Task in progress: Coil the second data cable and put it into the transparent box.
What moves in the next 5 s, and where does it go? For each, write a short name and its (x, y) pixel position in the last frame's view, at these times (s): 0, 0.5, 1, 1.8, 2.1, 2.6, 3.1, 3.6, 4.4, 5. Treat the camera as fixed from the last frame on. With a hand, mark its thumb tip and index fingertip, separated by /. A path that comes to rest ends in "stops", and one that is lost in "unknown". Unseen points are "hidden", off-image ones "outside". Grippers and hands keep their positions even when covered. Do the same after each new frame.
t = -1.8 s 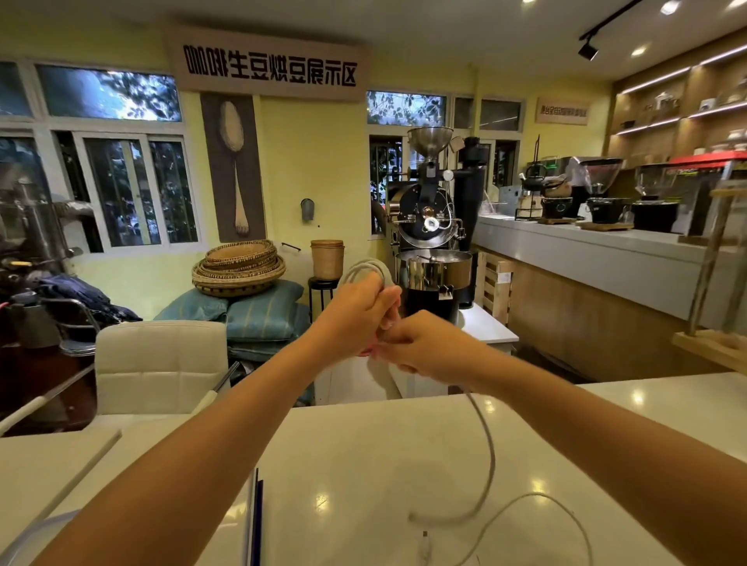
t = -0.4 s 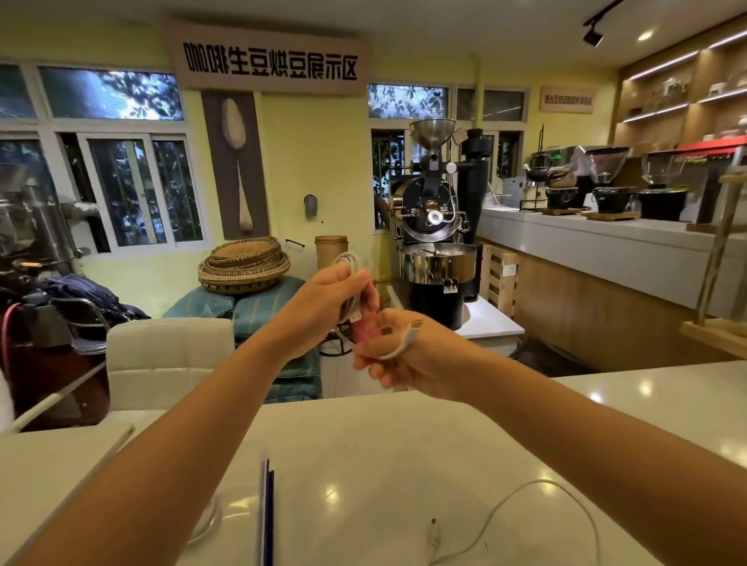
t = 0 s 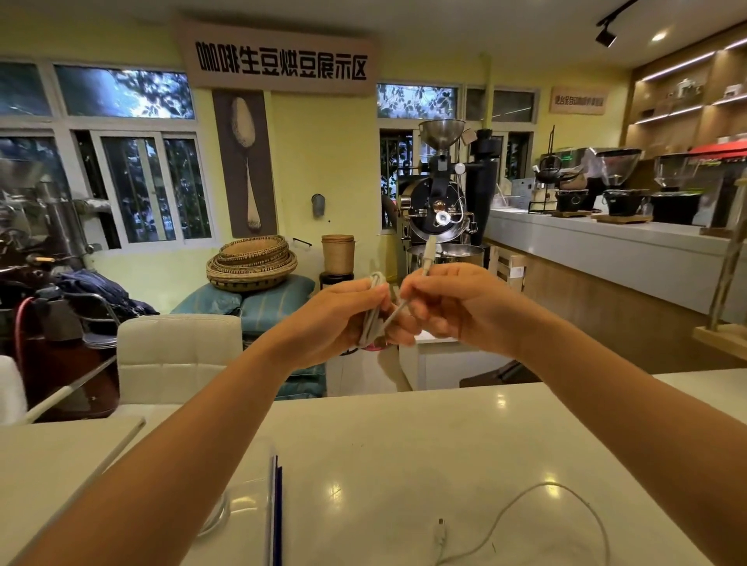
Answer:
white data cable: (377, 313) (383, 309) (395, 322) (404, 333) (391, 328) (362, 335) (318, 360) (281, 382) (239, 428) (225, 500)
left hand: (393, 287)/(403, 310) (406, 296)/(423, 298) (404, 293)/(404, 291) (402, 294)/(408, 303) (391, 287)/(395, 295) (359, 300)/(366, 311) (320, 320)/(323, 336) (300, 334)/(306, 353) (262, 392)/(261, 398) (227, 483)/(216, 486)
right hand: (404, 282)/(402, 295) (402, 262)/(399, 274) (406, 255)/(412, 276) (401, 286)/(392, 311) (390, 322)/(383, 317) (358, 355)/(357, 309) (327, 334)/(320, 321) (298, 364)/(304, 358) (268, 411)/(269, 413) (242, 465)/(236, 461)

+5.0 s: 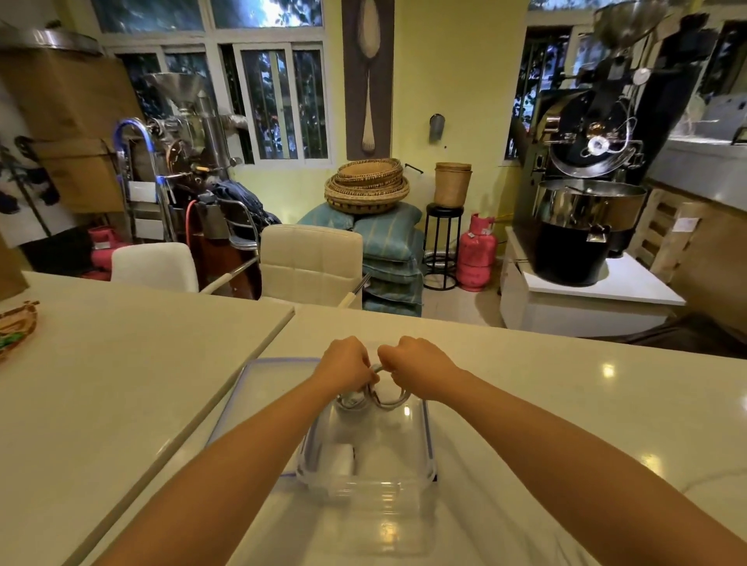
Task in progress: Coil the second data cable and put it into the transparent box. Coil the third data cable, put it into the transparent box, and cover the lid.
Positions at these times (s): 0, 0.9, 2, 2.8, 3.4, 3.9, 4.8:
white data cable: (389, 387) (395, 397) (399, 398) (402, 394) (421, 403) stops
white data cable: (706, 480) (706, 480) (706, 480) (706, 480) (706, 480) outside (611, 363)
left hand: (380, 375)/(368, 374) (378, 377)/(372, 376) (379, 382)/(377, 364) (385, 368)/(378, 357) (552, 401)/(535, 392) (595, 484)/(577, 477) (648, 201)/(696, 201)
right hand: (394, 362)/(386, 358) (401, 380)/(395, 377) (405, 374)/(396, 372) (458, 346)/(447, 340) (632, 418)/(610, 392) (628, 497)/(599, 459) (663, 281)/(665, 279)

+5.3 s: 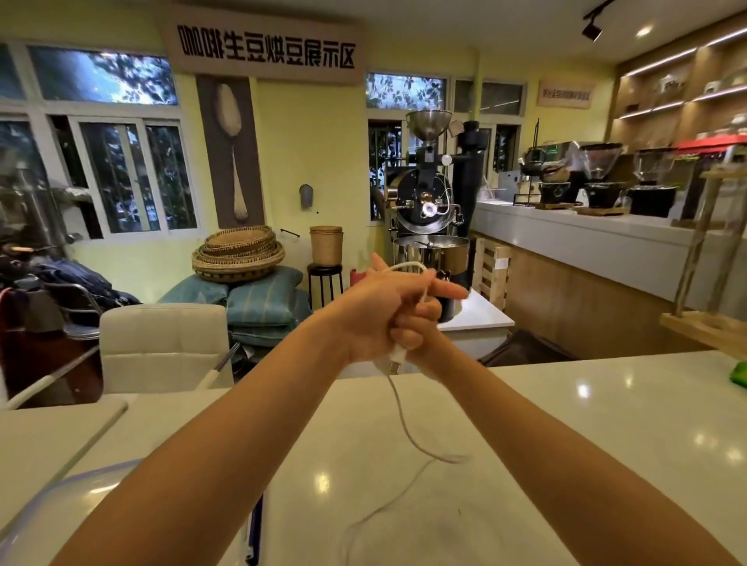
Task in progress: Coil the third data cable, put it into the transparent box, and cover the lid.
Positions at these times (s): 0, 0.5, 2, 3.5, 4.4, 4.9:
white data cable: (394, 373) (374, 369) (358, 314) (365, 310) (373, 328) (390, 300)
left hand: (438, 269)/(471, 296) (382, 269)/(407, 274) (367, 250)/(381, 267) (366, 257)/(379, 276) (387, 314)/(395, 345) (412, 262)/(413, 290)
right hand: (395, 360)/(385, 387) (339, 338)/(339, 348) (327, 331)/(319, 350) (343, 339)/(333, 349) (397, 291)/(402, 293) (364, 310)/(367, 327)

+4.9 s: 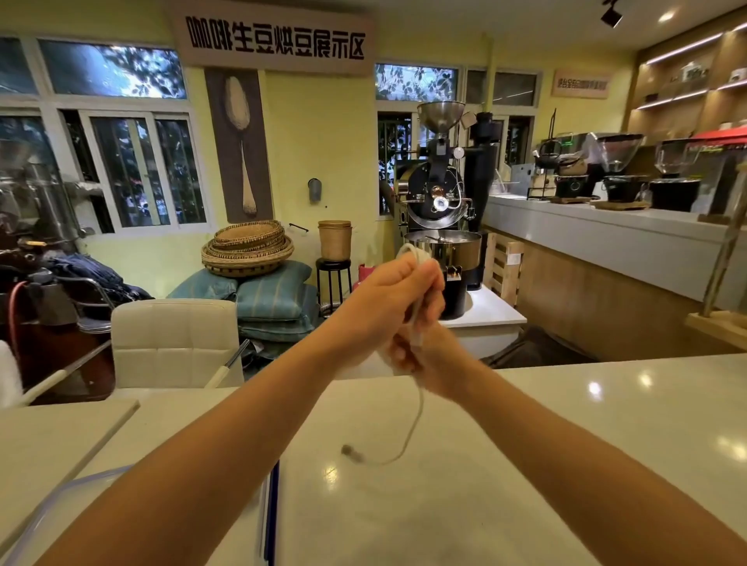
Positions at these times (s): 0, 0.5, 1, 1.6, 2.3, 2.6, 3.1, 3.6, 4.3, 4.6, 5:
white data cable: (416, 303) (366, 314) (397, 314) (365, 298) (374, 317) (374, 332) (387, 335) (398, 342) (389, 354) (379, 349) (359, 351)
left hand: (441, 263)/(444, 294) (381, 308)/(375, 333) (412, 282)/(418, 309) (377, 262)/(380, 289) (393, 293)/(405, 318) (392, 337)/(406, 329) (382, 337)/(405, 327) (389, 336)/(411, 324) (385, 336)/(392, 337) (379, 328)/(382, 330) (355, 322)/(357, 327)
right hand: (384, 312)/(389, 331) (389, 334)/(391, 344) (420, 262)/(415, 278) (349, 349)/(348, 360) (374, 320)/(372, 307) (376, 324)/(385, 319) (385, 312)/(376, 314) (413, 329)/(397, 311) (384, 336)/(385, 322) (376, 320)/(361, 332) (361, 314)/(348, 331)

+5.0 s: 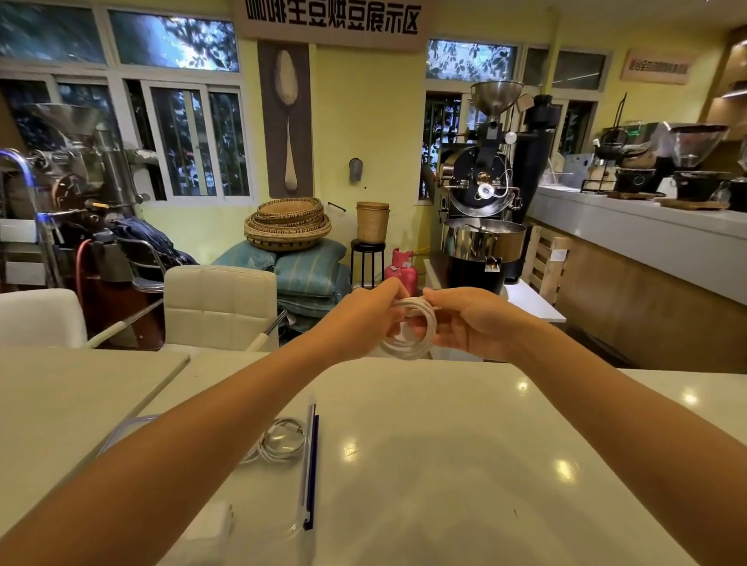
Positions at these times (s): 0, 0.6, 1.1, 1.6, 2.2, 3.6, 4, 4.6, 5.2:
white data cable: (407, 328) (325, 344) (271, 446) (270, 498) stops
clear blue-rimmed lid: (128, 438) (128, 438) (128, 438) (128, 438) (128, 438) (47, 505) (75, 428) (184, 477) (214, 481)
left hand: (407, 299)/(407, 304) (335, 313)/(342, 312) (268, 442)/(271, 434) (264, 489)/(261, 481) (265, 491)/(252, 499) (54, 484)/(75, 468) (73, 405)/(87, 386) (176, 451)/(180, 462) (183, 453)/(191, 473)
right hand: (414, 291)/(400, 307) (334, 321)/(336, 323) (271, 423)/(277, 418) (283, 468)/(288, 464) (275, 476)/(281, 455) (89, 489)/(164, 444) (191, 391)/(193, 391) (287, 423)/(281, 436) (283, 445)/(293, 431)

